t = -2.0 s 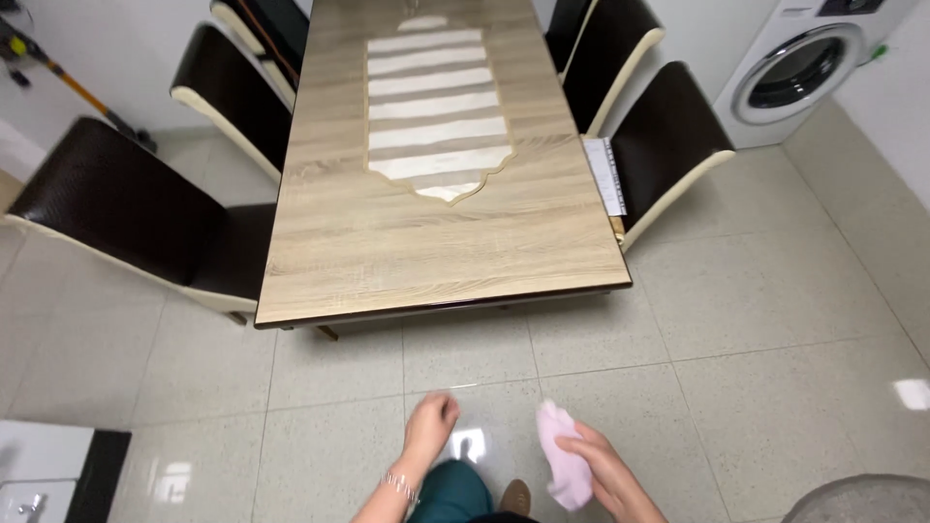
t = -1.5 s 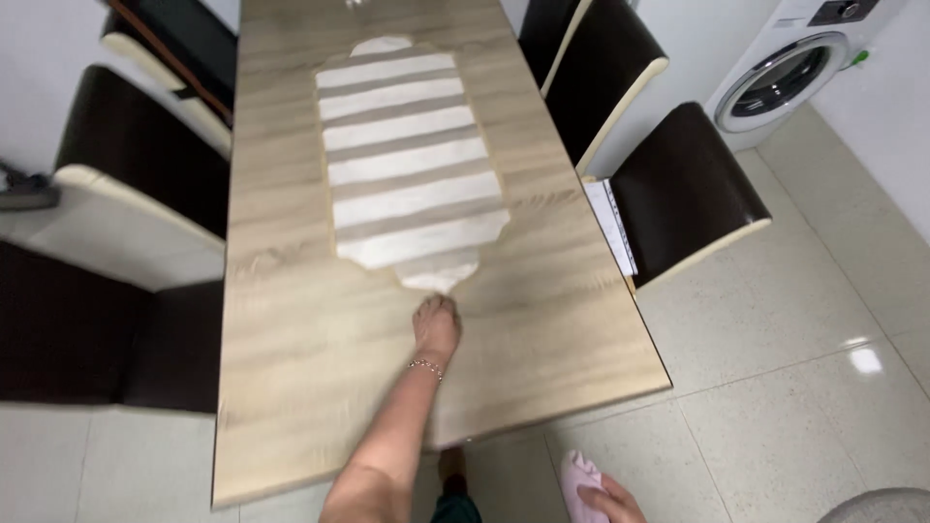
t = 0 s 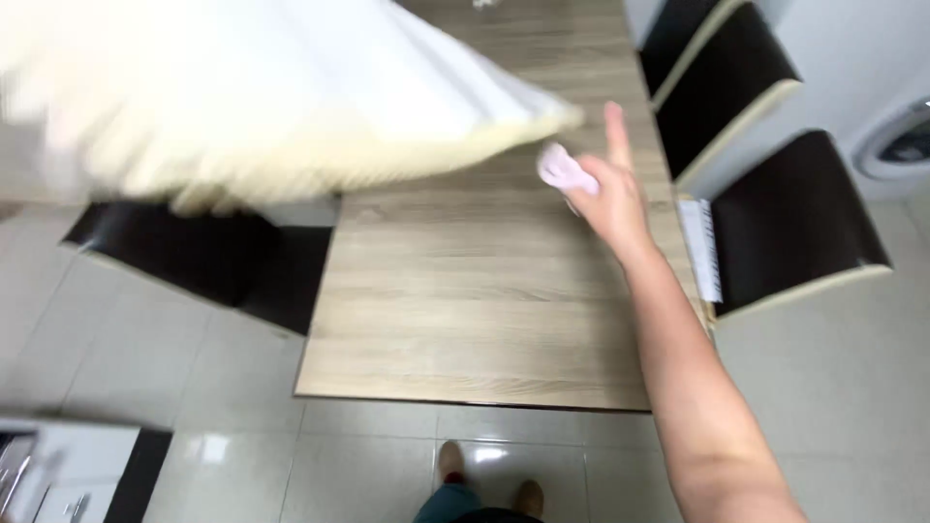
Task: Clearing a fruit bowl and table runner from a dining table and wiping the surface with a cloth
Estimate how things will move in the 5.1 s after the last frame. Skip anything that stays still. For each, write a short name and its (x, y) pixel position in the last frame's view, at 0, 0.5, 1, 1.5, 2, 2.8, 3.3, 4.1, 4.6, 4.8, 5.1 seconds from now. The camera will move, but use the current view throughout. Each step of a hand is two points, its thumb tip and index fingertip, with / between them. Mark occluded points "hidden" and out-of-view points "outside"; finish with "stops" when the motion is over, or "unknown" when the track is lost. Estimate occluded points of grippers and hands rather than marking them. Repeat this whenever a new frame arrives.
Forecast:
pink cloth: (564, 170) (240, 398) (219, 358) (221, 137) (168, 282) (231, 343) (256, 302) (294, 193) (345, 179) (372, 111) (394, 102)
striped table runner: hidden outside (42, 474) (150, 210) (196, 241) (234, 244) (198, 236) (140, 223) (140, 223) hidden hidden
dark brown and cream dining chair: (218, 261) (218, 261) (218, 261) (218, 261) (218, 261) (260, 261) (250, 269) (237, 278) (237, 278) hidden hidden
right hand: (558, 189)/(569, 187) (252, 400)/(244, 386) (212, 371)/(208, 358) (201, 151)/(196, 137) (171, 283)/(160, 267) (218, 337)/(232, 346) (232, 305)/(252, 309) (294, 170)/(303, 166) (344, 153)/(350, 156) (361, 102)/(368, 96) (366, 134)/(372, 130)

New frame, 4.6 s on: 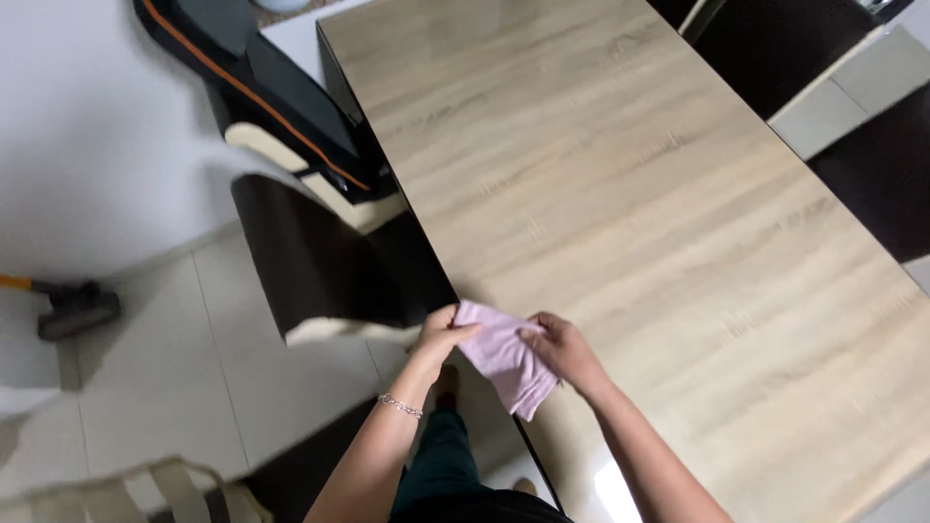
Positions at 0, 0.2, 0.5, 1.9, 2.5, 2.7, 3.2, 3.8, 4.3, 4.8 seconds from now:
pink cloth: (504, 356) (456, 236) (445, 201) (480, 127) (360, 69) (347, 44) (471, 100) (347, 38) (480, 52) (415, 83)
left hand: (483, 325)/(477, 310) (441, 238)/(443, 220) (407, 195)/(411, 188) (482, 143)/(490, 118) (367, 79)/(359, 60) (355, 50)/(345, 33) (460, 111)/(475, 94) (352, 44)/(345, 35) (469, 72)/(485, 47) (412, 104)/(419, 75)
right hand: (522, 337)/(521, 333) (471, 243)/(471, 230) (445, 263)/(447, 252) (528, 208)/(553, 186) (529, 214)/(556, 197) (531, 221)/(558, 210) (535, 220)/(561, 209) (534, 218)/(556, 231) (570, 130)/(588, 118) (596, 119)/(618, 104)

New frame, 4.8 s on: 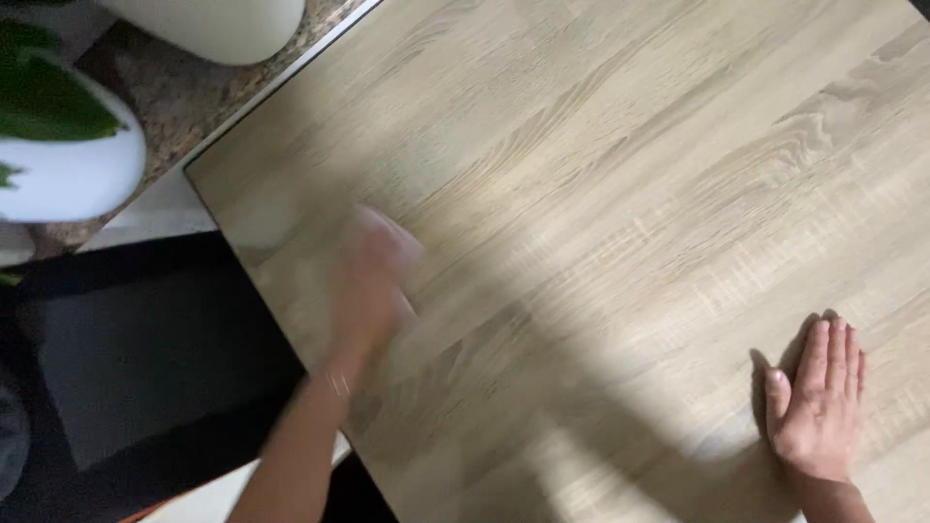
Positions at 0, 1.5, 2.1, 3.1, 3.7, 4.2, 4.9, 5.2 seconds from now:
pink cloth: (387, 254) (399, 25) (593, 238) (678, 178) outside (883, 148) (553, 148) (719, 290)
left hand: (391, 293)/(390, 233) (412, 38)/outside (566, 246)/(611, 238) (648, 185)/(695, 175) outside (855, 190)/(922, 152) (568, 174)/(571, 139) (722, 316)/(745, 295)

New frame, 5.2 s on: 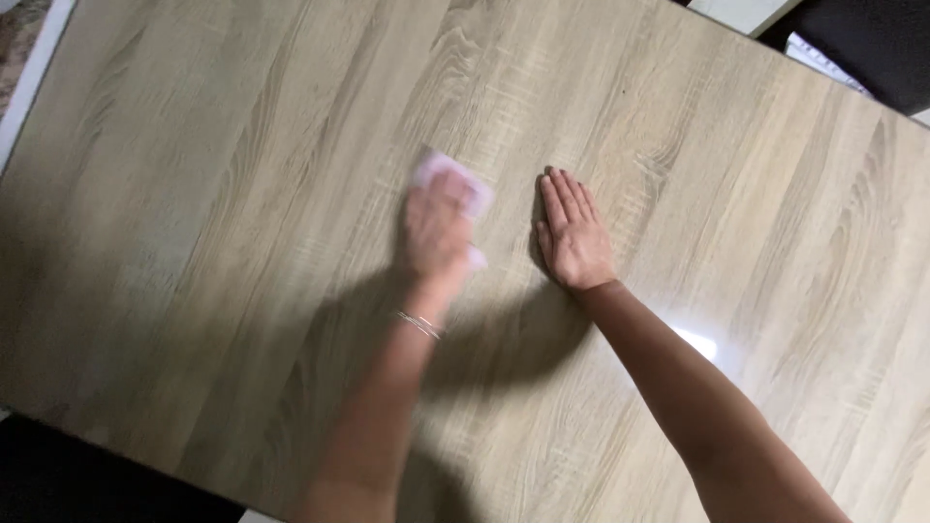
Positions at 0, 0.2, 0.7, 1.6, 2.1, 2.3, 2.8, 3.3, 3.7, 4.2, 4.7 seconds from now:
pink cloth: (453, 196) (509, 300) (266, 317) (311, 424) (238, 471) (242, 417) outside (339, 503) (256, 389) (549, 468) (491, 454)
left hand: (468, 214)/(472, 189) (520, 329)/(527, 295) (291, 323)/(267, 298) (334, 432)/(313, 408) outside outside outside/(327, 515) outside/(354, 496) (378, 499)/(358, 492) (350, 513)/(343, 498) outside/(349, 514)
right hand: (539, 225)/(544, 177) (536, 221)/(543, 177) (555, 233)/(565, 192) (602, 289)/(615, 248) (299, 484)/(260, 443) (246, 464)/(211, 432) outside outside (243, 420)/(229, 379) (528, 498)/(531, 449) (483, 486)/(456, 456)

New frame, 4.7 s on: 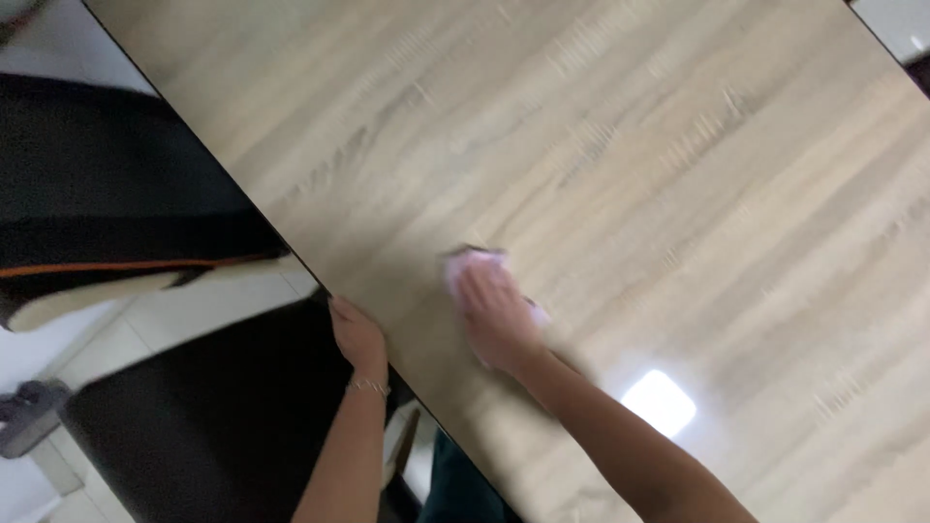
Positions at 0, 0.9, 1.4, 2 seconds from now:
pink cloth: (485, 288) (533, 197) (732, 367) (425, 118)
right hand: (465, 313)/(456, 274) (502, 204)/(533, 169) (698, 362)/(745, 342) (409, 144)/(396, 100)

